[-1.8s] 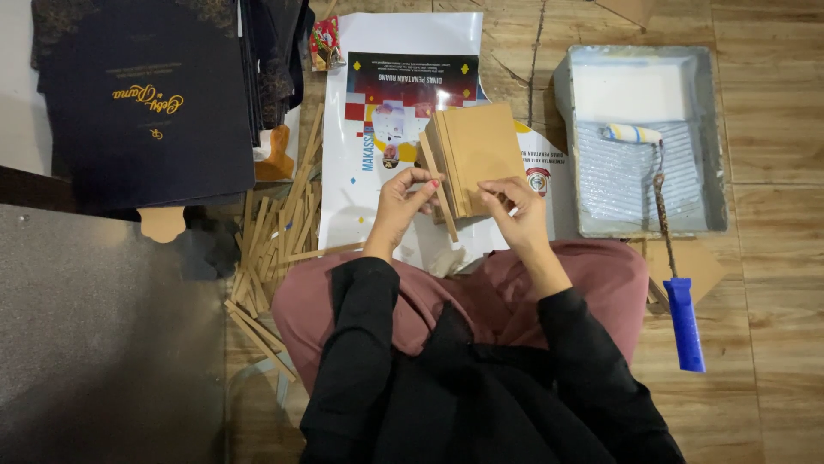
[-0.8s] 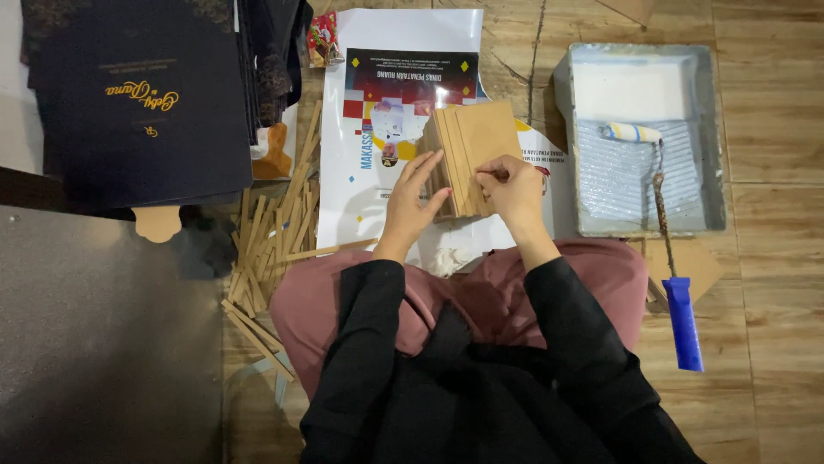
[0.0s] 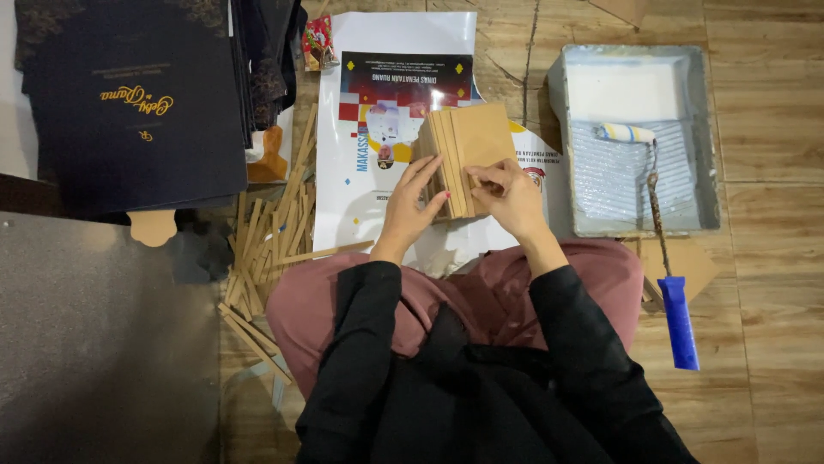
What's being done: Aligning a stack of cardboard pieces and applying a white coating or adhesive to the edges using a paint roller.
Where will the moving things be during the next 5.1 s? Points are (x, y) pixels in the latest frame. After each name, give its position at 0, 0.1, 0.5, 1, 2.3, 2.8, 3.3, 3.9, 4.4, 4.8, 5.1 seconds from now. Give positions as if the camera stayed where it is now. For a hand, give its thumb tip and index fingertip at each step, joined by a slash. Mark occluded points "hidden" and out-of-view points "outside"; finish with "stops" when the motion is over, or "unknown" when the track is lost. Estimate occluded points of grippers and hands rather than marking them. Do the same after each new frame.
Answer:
thin cardboard strip: hidden hidden hidden hidden hidden hidden (298, 167) (359, 179) (421, 197) (443, 182) (481, 154)
thin cardboard strip: hidden hidden hidden hidden hidden hidden (294, 177) (357, 187) (415, 206) (413, 210) (400, 203)
left hand: (449, 191)/(443, 154) (448, 191)/(444, 154) (448, 192)/(443, 152) (450, 194)/(444, 153) (446, 191)/(432, 148) (279, 195)/(275, 188) (288, 196)/(287, 197) (365, 173)/(354, 178) (420, 192)/(413, 199) (411, 188)/(413, 187) (393, 186)/(394, 183)
right hand: (477, 194)/(471, 171) (476, 194)/(471, 171) (473, 191)/(473, 166) (471, 186)/(478, 170) (472, 180)/(475, 175) (492, 172)/(489, 163) (491, 170)/(487, 164) (492, 169)/(491, 166) (427, 216)/(432, 199) (446, 195)/(449, 183) (499, 166)/(496, 156)

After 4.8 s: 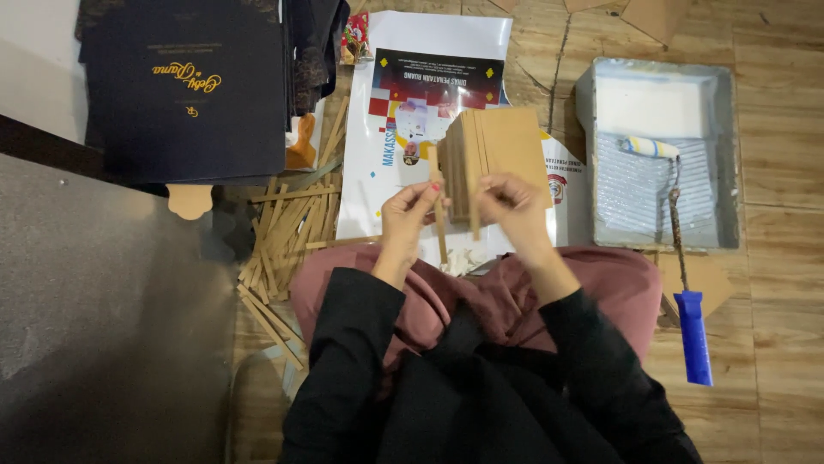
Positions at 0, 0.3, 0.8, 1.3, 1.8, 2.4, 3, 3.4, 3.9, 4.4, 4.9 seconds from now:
thin cardboard strip: (471, 180) (507, 157) (497, 160) (494, 160) stops
thin cardboard strip: (438, 206) (425, 199) (424, 200) (425, 197) (427, 196) (435, 210) (285, 239) hidden hidden hidden hidden
thin cardboard strip: hidden hidden hidden hidden hidden hidden hidden hidden hidden (416, 161) (431, 197)
pair of thin cardboard strips: hidden hidden hidden hidden hidden hidden hidden hidden hidden (407, 169) (420, 193)
left hand: (438, 184)/(439, 184) (420, 182)/(420, 179) (417, 181)/(416, 178) (418, 179)/(417, 178) (419, 178)/(418, 177) (426, 189)/(421, 185) (276, 236)/(284, 228) (286, 236)/(274, 227) (284, 243)/(279, 240) (400, 193)/(397, 186) (436, 215)/(430, 212)
right hand: (472, 194)/(476, 182) (523, 171)/(521, 160) (507, 175)/(508, 166) (507, 174)/(509, 167) (505, 175)/(505, 170) (519, 172)/(517, 165) (507, 249)/(500, 243) (497, 257)/(491, 252) (499, 261)/(493, 255) (426, 230)/(427, 206) (432, 233)/(434, 220)

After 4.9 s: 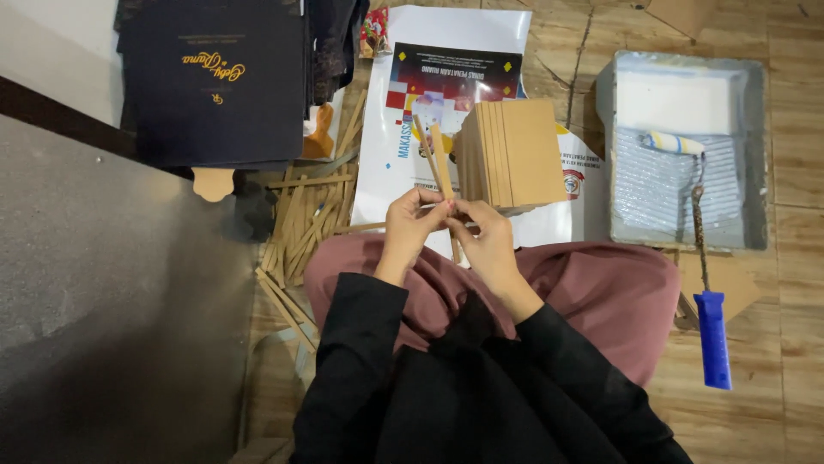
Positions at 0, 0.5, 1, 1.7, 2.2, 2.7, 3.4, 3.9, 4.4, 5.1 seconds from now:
thin cardboard strip: (445, 184) (447, 200) (465, 178) (516, 153) stops
pair of thin cardboard strips: (434, 180) (431, 184) (433, 199) (429, 196) (430, 193) (431, 192) (431, 194) (435, 180) (452, 192) hidden
left hand: (449, 203)/(444, 200) (451, 206)/(443, 197) (442, 199)/(440, 193) (440, 196)/(435, 194) (442, 193)/(436, 193) (441, 191)/(436, 193) (442, 192)/(435, 190) (445, 195)/(431, 183) (460, 205)/(457, 205) (236, 305)/(227, 278)
right hand: (445, 220)/(447, 207) (443, 224)/(444, 208) (468, 214)/(470, 201) (539, 182)/(540, 170) (528, 181)/(528, 171) (526, 180)/(526, 170) (532, 177)/(535, 168) (443, 244)/(451, 226) (464, 235)/(471, 221) (712, 248)/(742, 235)

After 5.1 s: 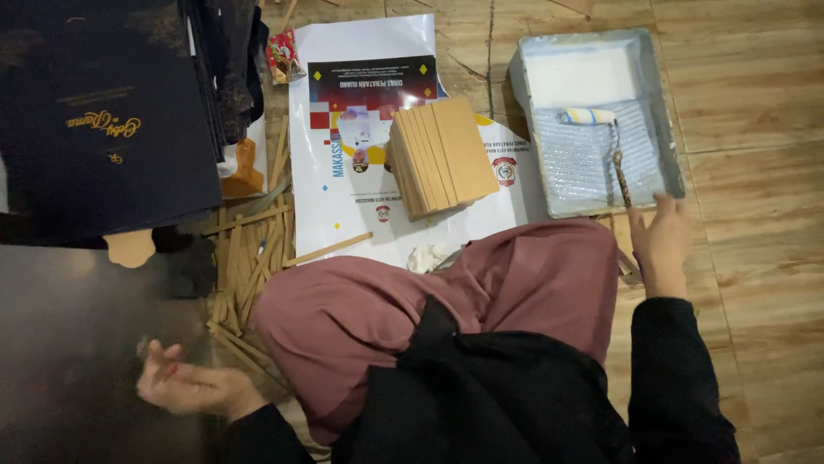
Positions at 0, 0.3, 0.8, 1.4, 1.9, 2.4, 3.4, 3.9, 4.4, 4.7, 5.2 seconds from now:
paint roller with blue handle: (630, 213) (629, 213) (634, 201) (638, 223) (635, 219) (597, 209) (619, 203) (579, 207) (540, 219) (523, 226) (510, 234)
left hand: (169, 372)/(156, 345) (233, 320)/(235, 314) (327, 250)/(334, 235) (406, 204)/(398, 182) (444, 211)/(435, 180) (475, 209)/(477, 164) (465, 201)/(452, 157) (467, 203)/(452, 155) (475, 222)/(458, 165) (475, 227)/(456, 169) (453, 204)/(456, 173)
right hand: (634, 209)/(657, 192) (631, 243)/(636, 214) (638, 219)/(633, 182) (647, 244)/(633, 208) (651, 256)/(639, 217) (612, 245)/(607, 202) (632, 238)/(652, 198) (593, 239)/(592, 199) (562, 255)/(550, 209) (551, 260)/(534, 220) (538, 274)/(517, 231)

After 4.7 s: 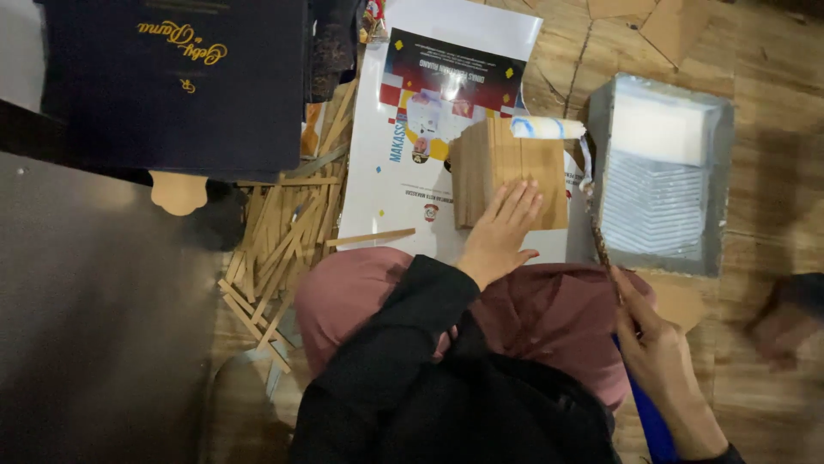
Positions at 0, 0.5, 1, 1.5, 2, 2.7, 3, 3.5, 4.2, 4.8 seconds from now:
paint roller with blue handle: (610, 277) (591, 279) (594, 284) (591, 271) (594, 289) (598, 321) (604, 338) (614, 354) (608, 334) (594, 283)
left hand: (537, 254)/(541, 193) (525, 227)/(540, 197) (524, 228)/(541, 196) (528, 231)/(535, 205) (527, 246)/(534, 221) (462, 210)/(440, 173) (443, 207)/(421, 182) (440, 209)/(415, 185) stops
right hand: (623, 316)/(617, 271) (601, 323)/(591, 276) (606, 331)/(596, 280) (600, 309)/(590, 265) (601, 338)/(596, 286) (612, 383)/(601, 326) (621, 404)/(609, 347) (626, 416)/(617, 360) (622, 390)/(612, 339) (606, 336)/(596, 287)

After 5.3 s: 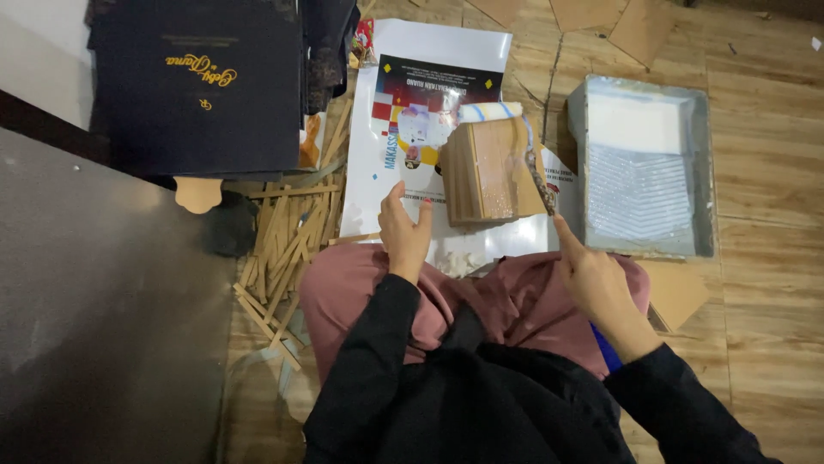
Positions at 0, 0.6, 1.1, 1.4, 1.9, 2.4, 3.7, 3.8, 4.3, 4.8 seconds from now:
paint roller with blue handle: (556, 217) (681, 241) (654, 251) stops
left hand: (425, 206)/(402, 186) (444, 210)/(439, 191) (469, 226)/(466, 193) (475, 237)/(475, 200) (484, 244)/(476, 199) (491, 256)/(472, 198) (493, 260)/(473, 200) (494, 261)/(474, 200) (487, 240)/(474, 200) (462, 220)/(464, 205)
right hand: (570, 260)/(557, 217) (689, 263)/(703, 226) (612, 233)/(603, 211) (553, 210)/(548, 197) (543, 215)/(545, 202) (538, 216)/(541, 203) (546, 210)/(549, 200) (548, 210)/(549, 200) (553, 212)/(554, 201) (540, 218)/(542, 213)

